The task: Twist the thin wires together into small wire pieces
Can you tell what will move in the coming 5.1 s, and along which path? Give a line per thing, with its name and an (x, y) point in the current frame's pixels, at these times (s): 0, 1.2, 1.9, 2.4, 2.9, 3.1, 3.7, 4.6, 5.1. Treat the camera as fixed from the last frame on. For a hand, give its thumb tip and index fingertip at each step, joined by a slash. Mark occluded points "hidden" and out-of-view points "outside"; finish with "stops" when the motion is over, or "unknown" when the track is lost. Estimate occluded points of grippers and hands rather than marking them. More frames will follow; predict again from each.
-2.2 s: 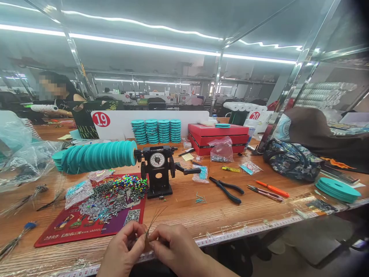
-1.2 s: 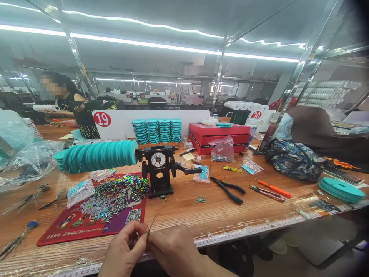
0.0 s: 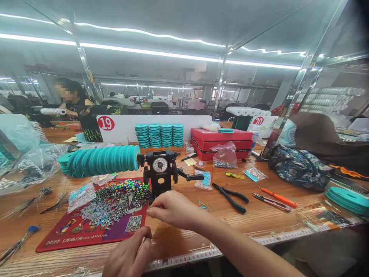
bundle of thin wires: (145, 226) (153, 233) (148, 239) (147, 243) (148, 240) (148, 239) (154, 236) (151, 233) (154, 236)
left hand: (144, 246)/(151, 244) (148, 248)/(154, 242) (148, 244)/(152, 241) (150, 240)/(147, 243) (149, 238)/(147, 243) (150, 239)/(147, 244) (144, 242)/(151, 237) (152, 233)/(149, 241) (153, 235)/(151, 242)
right hand: (148, 212)/(150, 220) (141, 224)/(149, 230) (141, 226)/(145, 231) (149, 262)/(148, 270) (155, 249)/(153, 255) (154, 252)/(151, 247) (161, 227)/(149, 234) (155, 228)/(151, 232) (161, 234)/(154, 232)

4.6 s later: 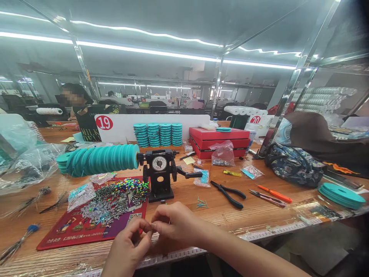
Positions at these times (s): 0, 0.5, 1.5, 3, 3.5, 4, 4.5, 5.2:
bundle of thin wires: (151, 229) (154, 232) (158, 229) (162, 222) (163, 221) (156, 231) (154, 234) (153, 236)
left hand: (152, 230)/(149, 237) (153, 231)/(152, 238) (158, 230)/(157, 237) (159, 225)/(163, 226) (157, 225)/(163, 228) (158, 233)/(153, 241) (155, 233)/(149, 240) (158, 234)/(150, 242)
right hand: (155, 224)/(151, 228) (161, 230)/(154, 228) (158, 225)/(158, 229) (157, 219)/(162, 227) (160, 220)/(164, 225) (164, 245)/(160, 242) (157, 246)/(154, 244) (158, 244)/(155, 238)

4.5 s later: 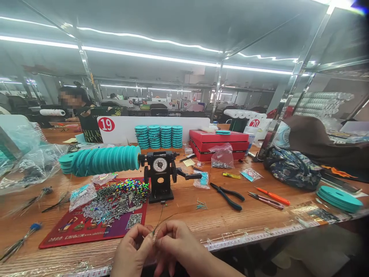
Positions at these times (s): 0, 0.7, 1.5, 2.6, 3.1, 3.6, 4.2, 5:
bundle of thin wires: (154, 233) (153, 235) (153, 233) (157, 229) (161, 228) (156, 233) (151, 232) (151, 236)
left hand: (155, 232)/(149, 240) (158, 233)/(150, 242) (157, 231)/(150, 239) (158, 229)/(156, 237) (156, 229)/(162, 230) (155, 237)/(153, 241) (152, 235)/(147, 241) (149, 238)/(147, 242)
right hand: (157, 244)/(154, 243) (158, 243)/(155, 237) (160, 233)/(159, 232) (157, 227)/(158, 228) (159, 220)/(157, 227) (163, 221)/(162, 220) (151, 243)/(146, 248) (153, 245)/(152, 257)

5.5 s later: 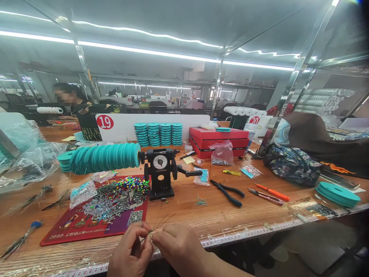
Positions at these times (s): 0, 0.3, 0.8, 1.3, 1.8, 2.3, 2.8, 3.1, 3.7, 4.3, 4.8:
left hand: (150, 236)/(149, 239) (153, 236)/(153, 240) (151, 230)/(154, 231) (149, 233)/(149, 237) (153, 232)/(148, 238) (149, 235)/(147, 239) (147, 237)/(148, 238) (150, 231)/(150, 234) (151, 237)/(148, 241) (152, 236)/(150, 239) (149, 233)/(152, 232)
right hand: (156, 243)/(157, 246) (157, 238)/(155, 234) (156, 220)/(159, 224) (163, 217)/(163, 218) (151, 240)/(146, 245) (152, 239)/(152, 250) (154, 240)/(154, 239) (151, 227)/(154, 227) (162, 229)/(162, 233) (153, 238)/(151, 233) (154, 215)/(153, 221)

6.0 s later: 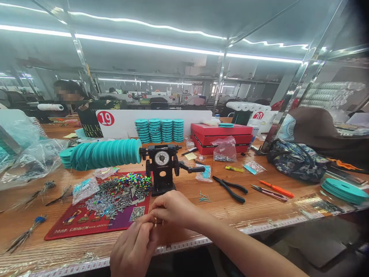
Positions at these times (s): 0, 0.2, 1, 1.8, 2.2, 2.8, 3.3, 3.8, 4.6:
bundle of thin wires: (155, 221) (151, 226) (150, 224) (151, 226) (150, 225) (150, 227) (149, 227) (152, 223) (152, 226)
left hand: (150, 228)/(155, 227) (149, 230)/(148, 233) (147, 228)/(148, 230) (150, 229)/(146, 235) (151, 230)/(149, 234) (148, 230)/(146, 234) (151, 230)/(148, 235) (148, 228)/(151, 225) (152, 227)/(147, 234)
right hand: (153, 213)/(152, 221) (160, 211)/(160, 212) (150, 220)/(150, 221) (150, 241)/(149, 251) (153, 238)/(152, 236) (158, 215)/(158, 218) (152, 241)/(152, 240) (151, 212)/(150, 220) (156, 242)/(152, 248)

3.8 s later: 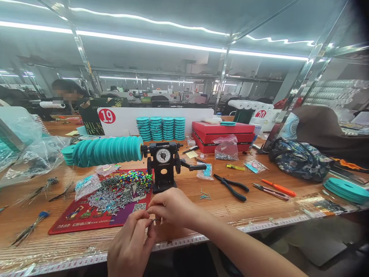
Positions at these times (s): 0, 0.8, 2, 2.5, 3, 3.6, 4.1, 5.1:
bundle of thin wires: (154, 220) (153, 222) (158, 224) (158, 223) (158, 224) (159, 225) (159, 225) (162, 229)
left hand: (149, 224)/(152, 222) (153, 223)/(149, 230) (160, 225)/(155, 236) (161, 227)/(157, 239) (159, 224)/(154, 238) (159, 225)/(153, 236) (160, 226)/(154, 235) (164, 229)/(155, 237)
right hand: (152, 209)/(151, 216) (158, 238)/(153, 244) (157, 247)/(159, 254) (148, 255)/(153, 262) (156, 254)/(159, 254) (157, 247)/(157, 256) (159, 238)/(160, 245) (168, 245)/(163, 239)

